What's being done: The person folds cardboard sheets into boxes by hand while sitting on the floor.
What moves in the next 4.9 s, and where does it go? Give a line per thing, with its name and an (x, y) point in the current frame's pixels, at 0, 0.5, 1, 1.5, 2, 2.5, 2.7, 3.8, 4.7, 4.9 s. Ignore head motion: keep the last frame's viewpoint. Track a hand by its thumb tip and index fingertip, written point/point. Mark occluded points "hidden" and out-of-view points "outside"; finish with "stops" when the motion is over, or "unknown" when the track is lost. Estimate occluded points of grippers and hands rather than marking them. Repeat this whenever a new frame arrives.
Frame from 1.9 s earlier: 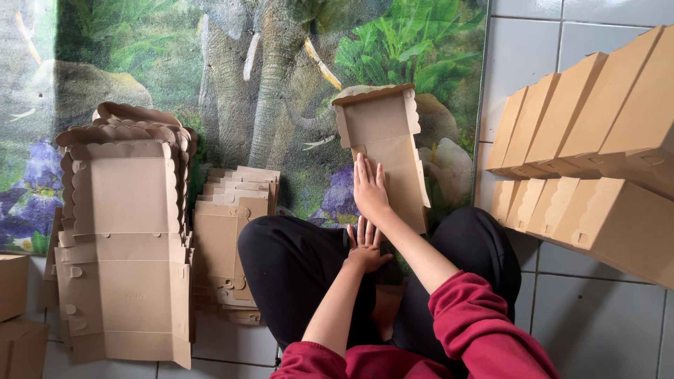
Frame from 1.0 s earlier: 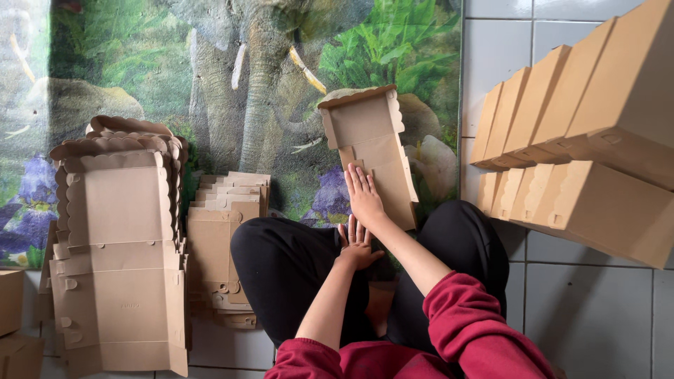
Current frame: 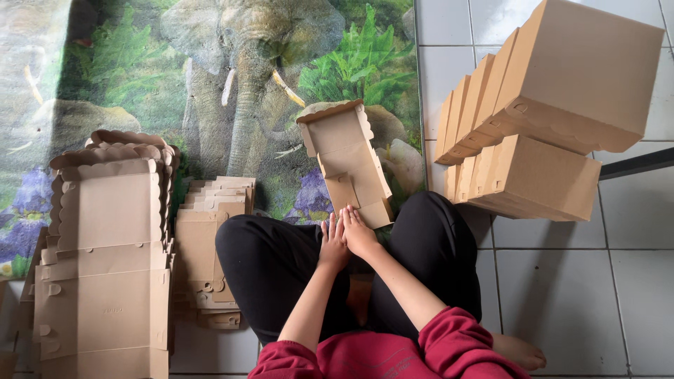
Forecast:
brown scalloped cardboard box: (348, 165) (349, 170) (348, 169) (346, 173) (341, 178) (348, 172) (349, 168) (349, 166) stops
left hand: (356, 242)/(351, 221) (341, 235)/(334, 220) (330, 220)/(324, 214) (326, 211)/(311, 208) (319, 216)/(315, 215) (321, 213)/(314, 209) (328, 217)/(314, 209) (334, 218)/(323, 213) stops
right hand: (352, 237)/(346, 209) (363, 229)/(359, 215) (340, 245)/(338, 222) (331, 241)/(332, 232) (332, 251)/(337, 242) (338, 229)/(342, 227) (340, 221)/(343, 221) (342, 215)/(342, 216) (342, 215)/(340, 211) (339, 213)/(337, 205)

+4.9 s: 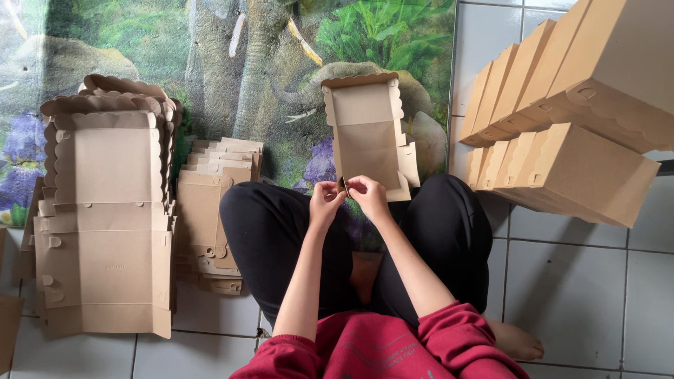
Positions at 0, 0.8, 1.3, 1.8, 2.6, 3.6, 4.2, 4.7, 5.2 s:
brown scalloped cardboard box: (369, 138) (368, 136) (368, 136) (366, 131) (354, 133) (354, 139) stops
left hand: (345, 193)/(333, 185) (329, 187)/(333, 180) (323, 185)/(322, 176) (329, 186)/(333, 184) (355, 199)/(352, 192) (364, 202)/(358, 202) (366, 204)/(365, 201) (363, 200)/(360, 201) (368, 205)/(365, 202)
right hand: (349, 190)/(346, 182) (344, 180)/(351, 183) (337, 180)/(340, 182) (402, 166)/(401, 156) (380, 188)/(388, 179) (366, 197)/(371, 189) stops

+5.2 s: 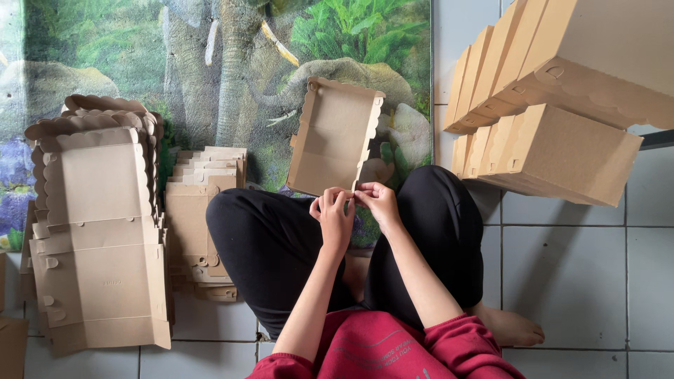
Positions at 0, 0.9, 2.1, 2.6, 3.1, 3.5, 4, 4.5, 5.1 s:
left hand: (353, 201)/(350, 199) (351, 197)/(347, 189) (321, 172)/(316, 167) (317, 174)/(314, 162) (322, 174)/(318, 163) (320, 172)/(316, 159) (320, 172)/(314, 159) (321, 173)/(314, 162) (314, 171)/(313, 176)
right hand: (355, 192)/(358, 187) (361, 189)/(361, 184) (365, 185)/(360, 179) (343, 157)/(340, 152) (319, 131)/(321, 117) (328, 132)/(329, 128) (323, 158)/(325, 153) (326, 160)/(324, 156) (318, 170)/(317, 166)

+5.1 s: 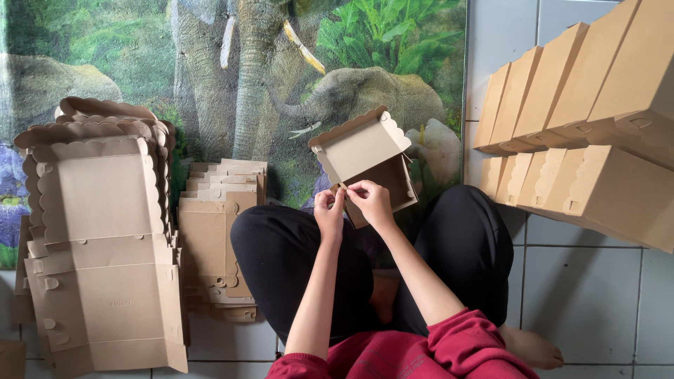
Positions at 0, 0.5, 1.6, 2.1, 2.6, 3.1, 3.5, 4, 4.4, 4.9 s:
brown scalloped cardboard box: (366, 168) (367, 169) (369, 172) (371, 171) (370, 169) (370, 169) (373, 165) (393, 160) (384, 159) (386, 161)
left hand: (341, 190)/(338, 194) (342, 190)/(339, 196) (342, 192)/(340, 196) (327, 188)/(341, 187) (325, 193)/(332, 187) (328, 195)/(331, 188) (333, 198)/(335, 190) (341, 205)/(339, 197) (358, 213)/(358, 209) (412, 219)/(397, 187)
right hand: (350, 193)/(348, 188) (349, 193)/(347, 190) (342, 190)/(345, 190) (352, 186)/(357, 184) (344, 192)/(348, 193) (363, 220)/(365, 215) (351, 207)/(355, 197) (442, 185)/(450, 165) (408, 173)/(411, 173) (402, 177)/(406, 173)

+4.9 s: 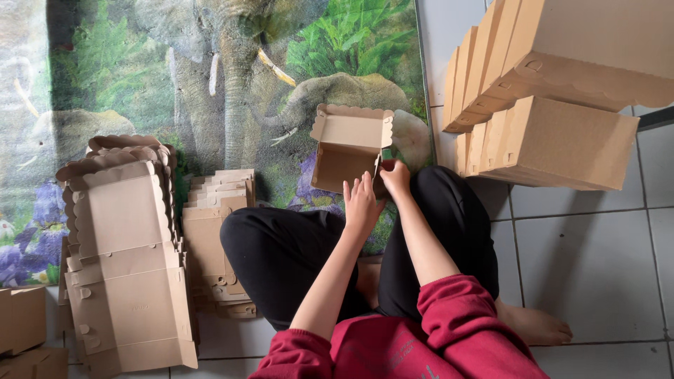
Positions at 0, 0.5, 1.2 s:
brown scalloped cardboard box: (350, 151) (338, 155) (330, 168)
left hand: (385, 203)/(366, 174) (354, 207)/(366, 186) (358, 213)/(360, 200)
right hand: (379, 168)/(383, 165) (369, 174)/(369, 175) (360, 174)/(365, 171)

